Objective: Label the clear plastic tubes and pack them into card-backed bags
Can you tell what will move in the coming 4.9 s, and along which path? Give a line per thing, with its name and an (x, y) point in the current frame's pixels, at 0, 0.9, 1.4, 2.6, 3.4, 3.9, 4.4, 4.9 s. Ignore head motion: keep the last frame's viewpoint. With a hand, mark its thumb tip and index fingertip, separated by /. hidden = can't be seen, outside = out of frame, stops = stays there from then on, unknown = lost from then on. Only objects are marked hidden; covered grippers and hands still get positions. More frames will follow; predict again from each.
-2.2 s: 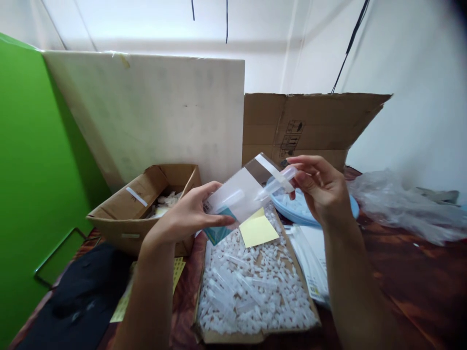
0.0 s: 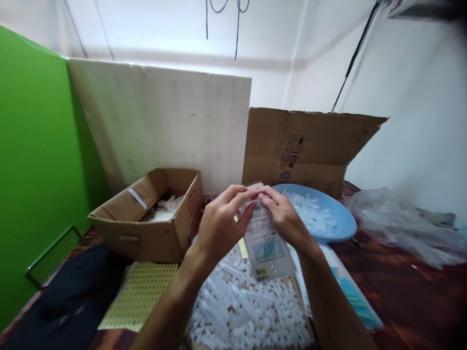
clear bag with white and teal card: (264, 238) (263, 239) (262, 235) (265, 238) (254, 196) (249, 216) (253, 214) (259, 200)
left hand: (253, 203)/(261, 193) (242, 204)/(244, 203) (201, 189)/(201, 191) unknown
right hand: (259, 195)/(251, 198) (247, 208)/(241, 214) (254, 197)/(243, 201) (254, 199)/(245, 204) (276, 182)/(256, 190) (268, 187)/(265, 182) (268, 190)/(267, 188) (287, 184)/(285, 182)

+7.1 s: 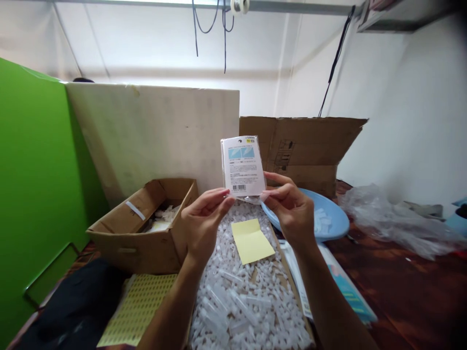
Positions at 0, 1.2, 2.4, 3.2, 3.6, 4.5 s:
clear bag with white and teal card: (243, 168) (267, 182) (264, 181) (257, 186) (251, 180) (448, 258)
left hand: (233, 200)/(227, 192) (235, 207)/(240, 200) (235, 200)/(231, 201) (239, 204)/(234, 200) (239, 204)/(234, 207) (232, 198)/(243, 190)
right hand: (263, 197)/(268, 201) (270, 188)/(264, 181) (265, 192)/(260, 185) (259, 195)/(253, 186) (244, 205)/(252, 190) (271, 194)/(265, 186)

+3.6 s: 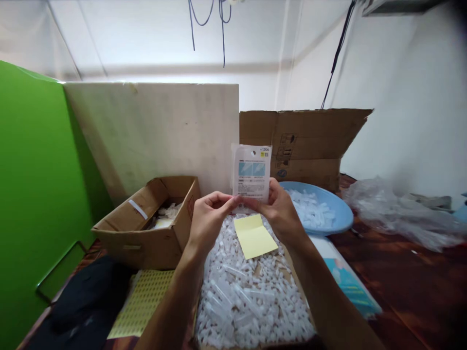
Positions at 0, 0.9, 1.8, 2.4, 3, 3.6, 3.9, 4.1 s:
clear bag with white and teal card: (252, 175) (459, 250) hidden hidden hidden hidden hidden hidden
clear plastic tube: hidden hidden hidden hidden (235, 212) (259, 206) stops
left hand: (241, 200)/(235, 203) (233, 194)/(244, 186) (270, 285)/(273, 280) (264, 246)/(261, 251) (223, 196)/(227, 206) (244, 260)/(245, 253) (248, 284)/(244, 271) (254, 238)/(251, 238)
right hand: (246, 200)/(254, 185) (273, 189)/(267, 181) unknown

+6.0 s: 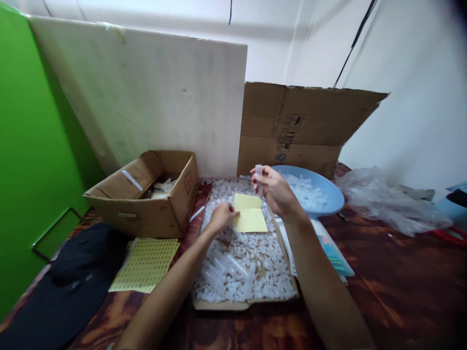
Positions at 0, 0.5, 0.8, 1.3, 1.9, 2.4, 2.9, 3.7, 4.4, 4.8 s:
small yellow sticker sheet: (250, 214) (247, 164) (243, 175) (240, 212) (250, 184) (250, 183) (248, 182) (238, 179) (217, 195) (229, 218)
clear plastic tube: (258, 177) (266, 174) (271, 171) (275, 189) (275, 181) (272, 181) (268, 183) (252, 190) (267, 170) (270, 187)
left hand: (239, 211)/(235, 213) (246, 189)/(249, 190) (238, 174)/(232, 162) (242, 199)/(246, 190) (247, 182)/(251, 179) (245, 182)/(245, 181) (240, 181)/(242, 182) (250, 186)/(248, 190) (226, 190)/(227, 183) (231, 217)/(229, 201)
right hand: (252, 174)/(254, 174) (249, 170)/(257, 184) (252, 171)/(258, 179) (260, 195)/(248, 202) (251, 182)/(245, 184) (246, 182)/(244, 186) (244, 184)/(243, 188) (244, 188)/(241, 194) (257, 173)/(252, 176) (314, 219)/(314, 239)

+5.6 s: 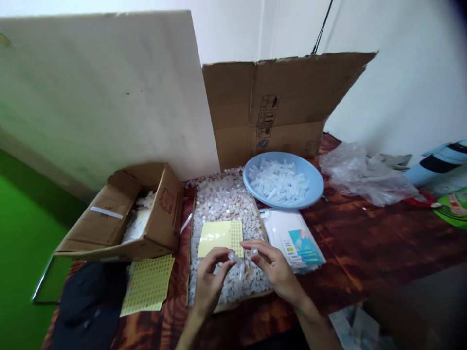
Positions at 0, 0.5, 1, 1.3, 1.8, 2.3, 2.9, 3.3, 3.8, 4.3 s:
clear bag with white and teal card: (294, 239) (288, 232) (246, 255) (222, 275) (201, 283) (226, 263) (217, 272) (214, 266) (225, 258) (234, 292)
clear plastic tube: (254, 254) (316, 237) (316, 241) (268, 240) (266, 230) (264, 221) (219, 260) hidden hidden hidden
clear plastic tube: (233, 257) hidden hidden hidden (196, 275) (224, 258) hidden hidden hidden hidden
left hand: (233, 257)/(233, 254) (282, 233)/(274, 230) (236, 253)/(236, 246) (204, 276)/(207, 265) (184, 267)/(195, 266) (219, 271)/(214, 249) (208, 265)/(212, 254) (204, 265)/(204, 254) (223, 257)/(228, 247) (228, 249)/(234, 243)
right hand: (250, 254)/(241, 250) (313, 234)/(305, 230) (305, 231)/(300, 227) (255, 229)/(260, 223) (214, 257)/(212, 256) (266, 216)/(256, 207) (241, 240)/(231, 245) (234, 239)/(225, 238) (228, 237)/(223, 235) (231, 249)/(224, 254)

